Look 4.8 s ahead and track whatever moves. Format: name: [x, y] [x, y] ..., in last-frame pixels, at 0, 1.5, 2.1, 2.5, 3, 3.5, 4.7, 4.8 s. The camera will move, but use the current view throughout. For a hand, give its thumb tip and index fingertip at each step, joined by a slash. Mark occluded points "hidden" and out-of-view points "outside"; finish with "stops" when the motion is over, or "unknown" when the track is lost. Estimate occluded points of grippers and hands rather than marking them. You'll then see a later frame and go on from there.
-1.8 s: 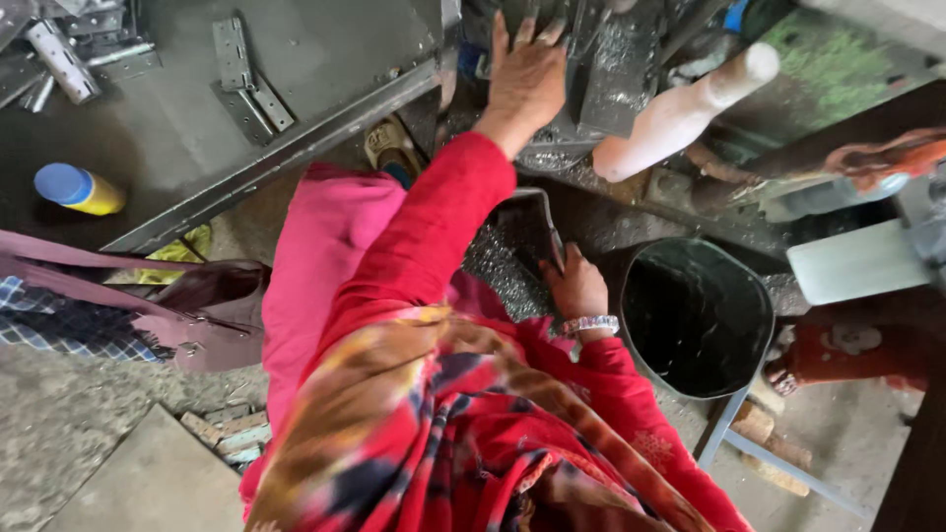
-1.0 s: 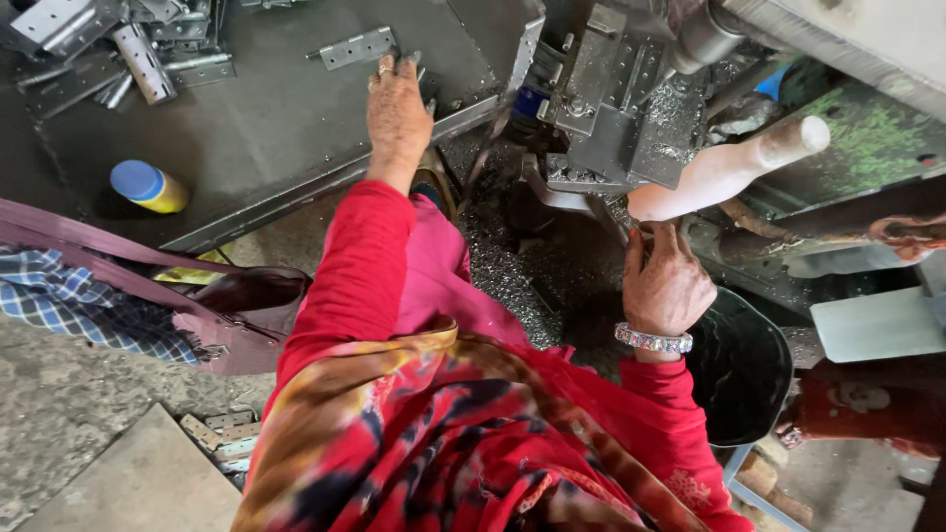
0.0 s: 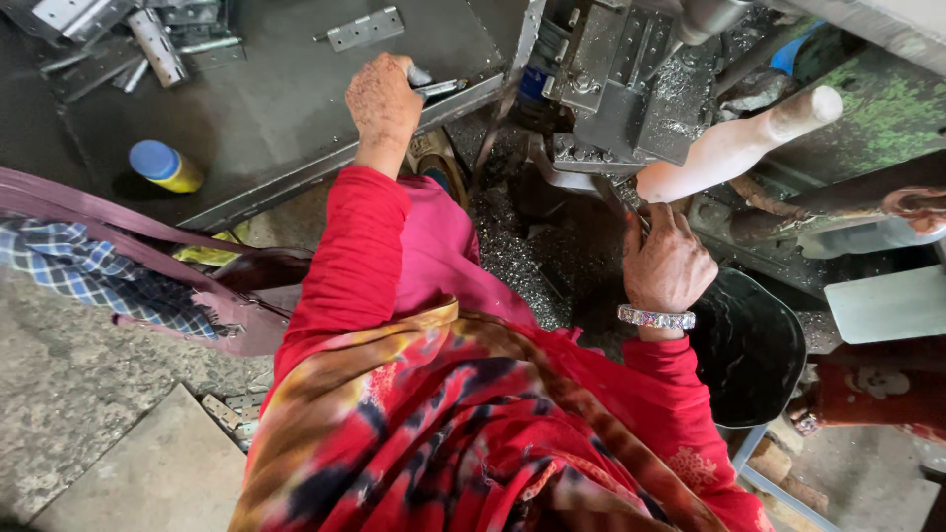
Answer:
bent metal lever handle: [610, 199] [587, 250] [598, 238] [592, 245] [597, 245] [610, 220] [590, 255] [593, 256]
steel hinge: [433, 89] hidden hidden hidden hidden [652, 106] hidden hidden
left hand: [408, 89]/[419, 81] [605, 142]/[598, 120] [611, 116]/[609, 96] [607, 109]/[607, 92] [613, 108]/[610, 91] [624, 125]/[636, 99] [603, 135]/[604, 111] [599, 145]/[599, 125]
right hand: [632, 216]/[651, 204] [575, 277]/[600, 270] [589, 269]/[615, 260] [582, 272]/[609, 266] [589, 265]/[622, 245] [624, 226]/[648, 207] [576, 285]/[602, 280] [580, 281]/[611, 272]

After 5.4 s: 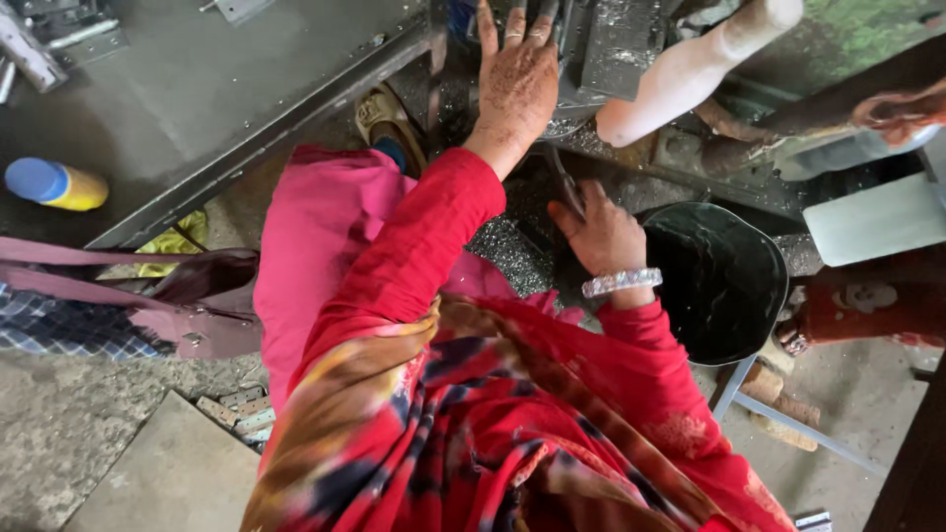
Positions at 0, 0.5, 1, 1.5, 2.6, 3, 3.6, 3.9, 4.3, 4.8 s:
bent metal lever handle: [563, 180] [566, 177] [551, 191] [546, 189] [541, 137] [545, 141] [558, 151] [560, 152] [562, 147] [566, 147]
steel hinge: [244, 7] [244, 7] hidden hidden outside outside [415, 48] [535, 7] [537, 8] [550, 11]
left hand: [548, 53]/[548, 33] [550, 49]/[553, 15] [556, 9]/outside outside outside outside [484, 32]/[481, 3] [544, 54]/[548, 5] [555, 62]/[552, 31] [551, 62]/[552, 19]
right hand: [554, 208]/[584, 198] [555, 211]/[583, 199] [547, 214]/[570, 205] [545, 216]/[573, 207] [572, 138]/[586, 128] [574, 141]/[591, 132] [582, 148]/[597, 140] [583, 150]/[598, 142] [583, 154]/[600, 142] [577, 157]/[603, 145]

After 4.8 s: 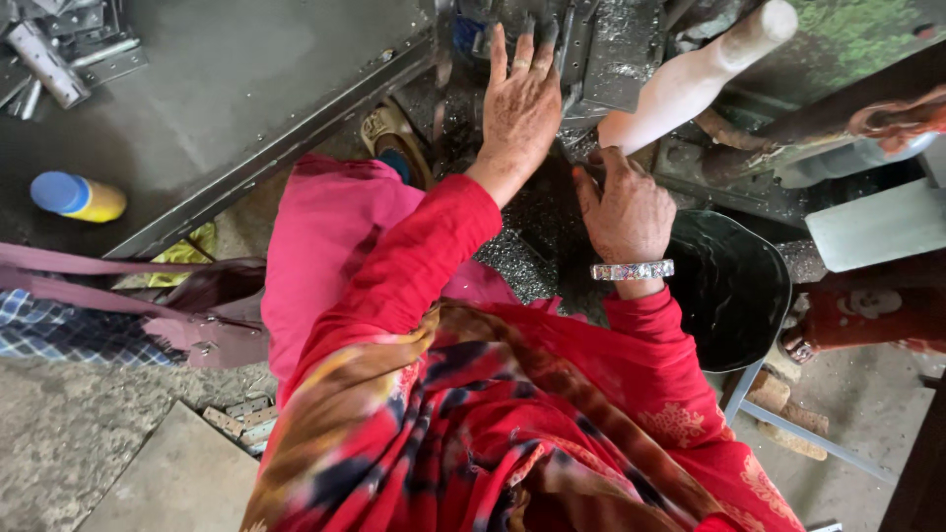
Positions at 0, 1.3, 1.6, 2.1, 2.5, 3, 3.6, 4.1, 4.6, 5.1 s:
bent metal lever handle: [566, 163] [561, 199] [557, 204] [561, 196] [565, 200] [570, 192] [554, 206] [550, 205] [572, 170] [569, 170]
left hand: [552, 85]/[552, 47] [546, 111]/[542, 77] [540, 101]/[541, 67] [554, 69]/[556, 31] [554, 89]/[554, 50] [553, 83]/[552, 49] [553, 58]/[550, 26] [561, 24]/outside [539, 147]/[544, 107] [599, 41]/[606, 12]
right hand: [577, 172]/[601, 161] [554, 229]/[586, 217] [553, 236]/[578, 229] [558, 225]/[585, 221] [560, 224]/[585, 215] [560, 226]/[587, 214] [548, 240]/[574, 238] [551, 237]/[575, 234] [587, 173]/[606, 156] [580, 171]/[595, 157]

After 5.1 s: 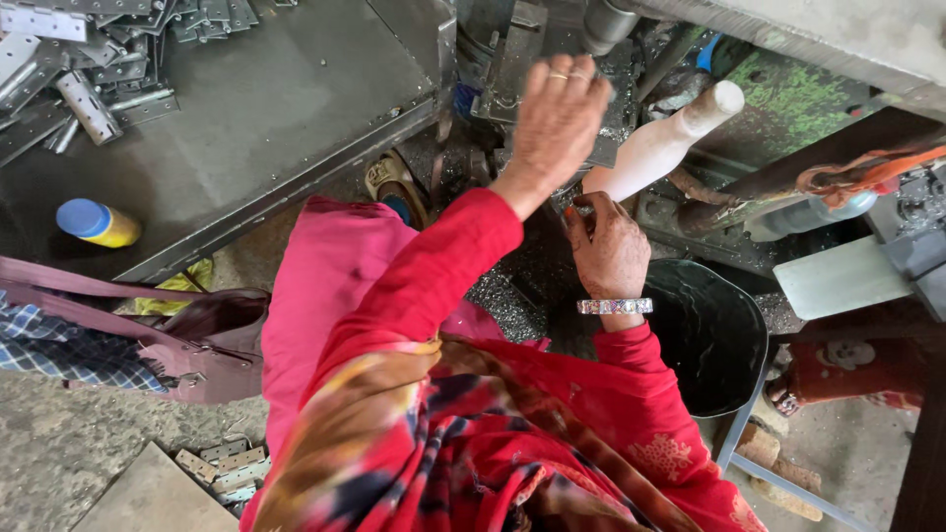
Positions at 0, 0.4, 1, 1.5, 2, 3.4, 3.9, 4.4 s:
bent metal lever handle: [562, 211] [560, 203] [557, 214] [558, 228] [561, 229] [546, 201] stops
left hand: [585, 106]/[591, 83] [547, 154]/[543, 130] [545, 127]/[539, 103] [544, 129]/[542, 108] [547, 118]/[548, 93] [379, 52]/[367, 41] unknown
right hand: [571, 212]/[584, 201] [572, 208]/[584, 202] [564, 230]/[586, 217] [550, 256]/[578, 242] [552, 255]/[581, 241] [567, 213]/[580, 203] [582, 220]/[592, 216] [579, 213]/[593, 209]

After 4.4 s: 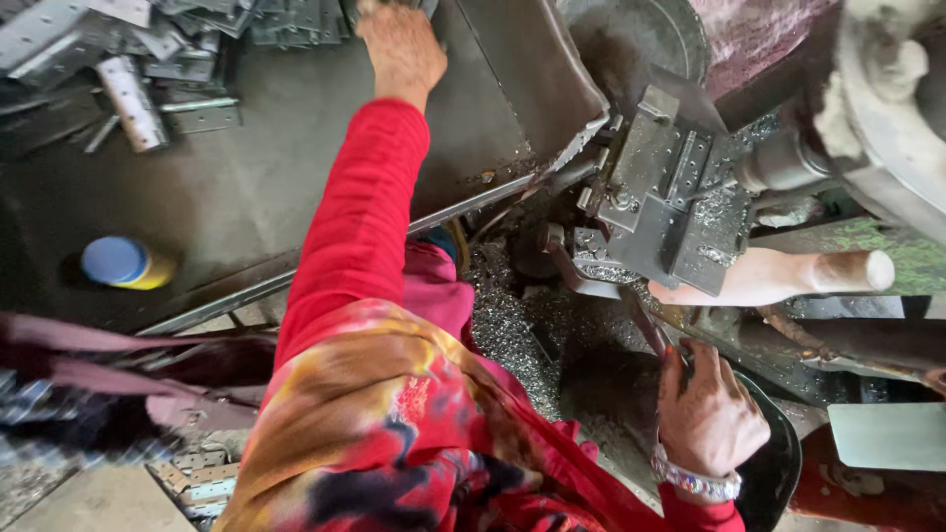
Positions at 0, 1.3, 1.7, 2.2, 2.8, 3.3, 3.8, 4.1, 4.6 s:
bent metal lever handle: [641, 318] [662, 343] [659, 340] [650, 342] [617, 350] [616, 348] [619, 346] [604, 349] [662, 358]
steel hinge: hidden [674, 247] [665, 219] [656, 216] hidden hidden hidden hidden hidden
right hand: [675, 345]/[691, 342] [668, 359]/[697, 360] [644, 374]/[679, 351] [634, 380]/[671, 339] [605, 381]/[632, 373] [605, 379]/[634, 369] [603, 383]/[636, 370] [595, 383]/[620, 378] [683, 363]/[704, 353]

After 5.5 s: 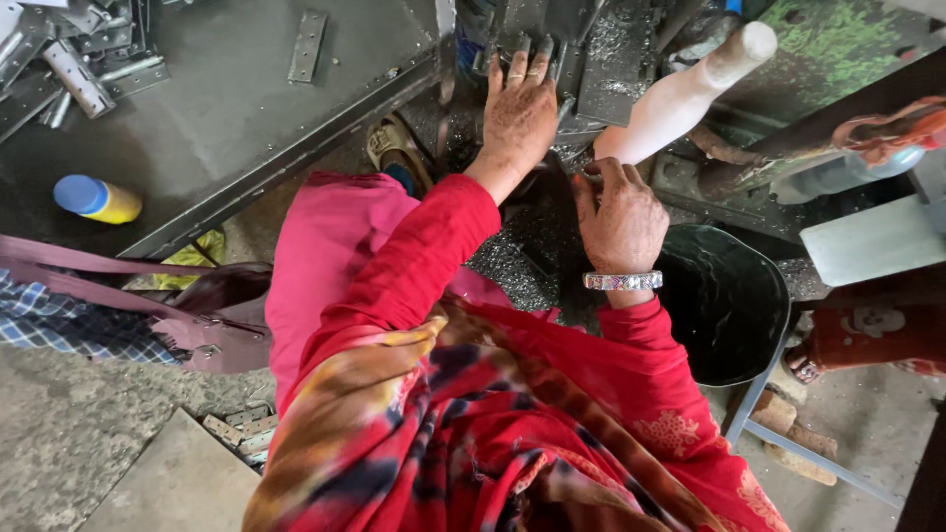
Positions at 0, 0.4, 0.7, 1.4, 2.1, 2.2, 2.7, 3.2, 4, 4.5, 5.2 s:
bent metal lever handle: [563, 177] [565, 174] [558, 209] [559, 217] [566, 205] [563, 208] [566, 201] [564, 205] [556, 170] stops
steel hinge: [307, 46] [307, 46] [307, 46] [307, 46] [307, 46] [307, 46] [307, 46] [307, 46] [336, 55] [325, 48] [310, 41]
steel hinge: [550, 56] hidden hidden hidden hidden hidden hidden [489, 41] hidden hidden hidden
left hand: [553, 99]/[547, 71] [550, 93]/[547, 63] [551, 96]/[544, 68] [551, 105]/[544, 76] [552, 84]/[550, 58] [550, 79]/[548, 54] [558, 65]/[555, 37] [486, 46]/[472, 48] [342, 46]/[325, 47] [337, 53]/[331, 49] [346, 48]/[324, 55]
right hand: [578, 178]/[594, 172] [574, 191]/[599, 181] [561, 243]/[583, 234] [553, 246]/[577, 238] [561, 240]/[590, 230] [557, 244]/[584, 227] [558, 238]/[584, 223] [563, 241]/[591, 217] [587, 178]/[599, 176] [576, 179]/[594, 173] [573, 188]/[593, 171]

